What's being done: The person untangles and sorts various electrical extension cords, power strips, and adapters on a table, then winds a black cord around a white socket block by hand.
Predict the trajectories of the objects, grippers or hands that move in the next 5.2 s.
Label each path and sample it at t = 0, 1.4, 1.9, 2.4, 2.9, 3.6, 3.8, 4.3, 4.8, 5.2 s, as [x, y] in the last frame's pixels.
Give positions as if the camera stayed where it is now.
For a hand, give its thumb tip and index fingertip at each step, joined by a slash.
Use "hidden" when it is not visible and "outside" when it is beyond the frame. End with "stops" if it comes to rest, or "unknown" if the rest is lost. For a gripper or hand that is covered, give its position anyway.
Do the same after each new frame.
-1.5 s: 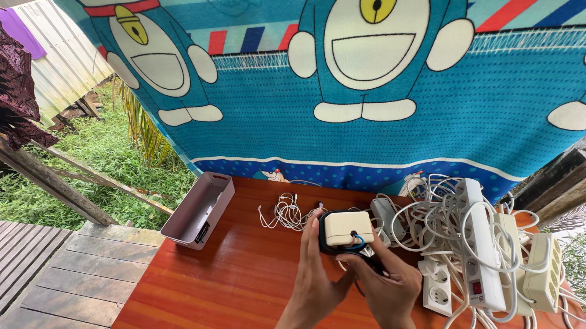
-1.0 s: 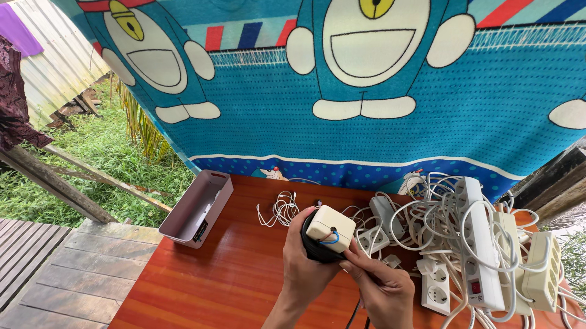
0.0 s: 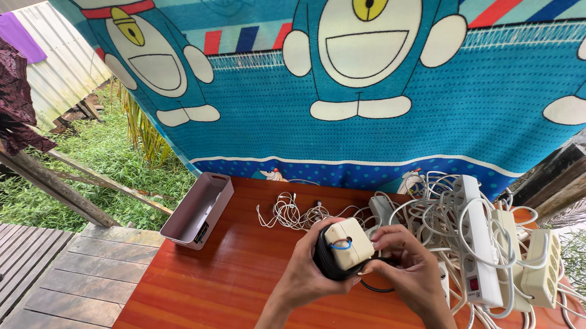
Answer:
white socket block with black cord: [343, 249] [337, 246] [331, 251] [328, 251] [333, 260] [338, 241] [345, 230] [351, 229] [338, 237] [325, 242]
left hand: [357, 281]/[342, 221] [347, 277]/[334, 217] [326, 281]/[326, 224] [317, 265]/[323, 226] [316, 252]/[329, 232] [284, 234]/[301, 221] [350, 267]/[311, 227] [353, 259]/[318, 219] [343, 258]/[324, 211] [347, 268]/[323, 220]
right hand: [367, 267]/[374, 243] [356, 269]/[362, 238] [368, 271]/[362, 255] [366, 264]/[362, 251] [366, 267]/[359, 224] [368, 240]/[361, 225] [376, 235]/[367, 222] [382, 241]/[371, 237] [355, 255]/[354, 247] [349, 261]/[350, 250]

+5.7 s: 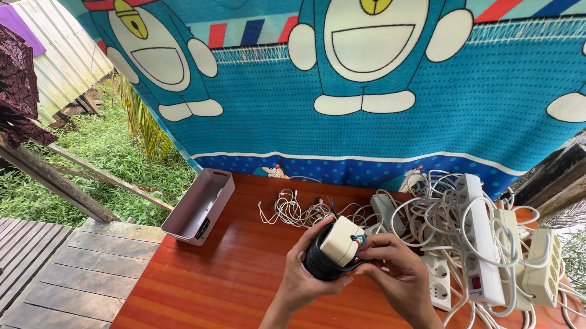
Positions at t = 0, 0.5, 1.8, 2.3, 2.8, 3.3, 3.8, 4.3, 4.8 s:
white socket block with black cord: [333, 249] [337, 262] [333, 245] [327, 261] [330, 270] [331, 275] [338, 243] [333, 243] [332, 248]
left hand: [348, 281]/[332, 220] [338, 301]/[343, 237] [354, 270]/[325, 213] [326, 284]/[332, 226] [325, 280]/[335, 238] [318, 284]/[329, 219] [325, 242]/[318, 221] [355, 263]/[319, 210] [351, 274]/[329, 224]
right hand: [360, 271]/[362, 252] [363, 281]/[350, 233] [365, 263]/[364, 250] [345, 278]/[362, 269] [366, 261]/[372, 249] [368, 274]/[342, 241] [365, 247]/[360, 234] [358, 259]/[356, 246] [362, 262]/[359, 251]

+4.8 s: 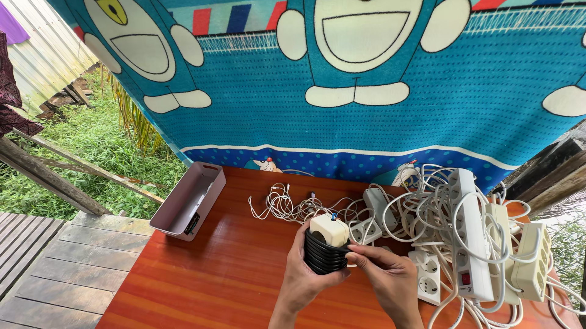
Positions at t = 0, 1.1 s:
white socket block with black cord: [326, 244] [323, 260]
left hand: [345, 271]/[323, 220] [304, 258]/[334, 230]

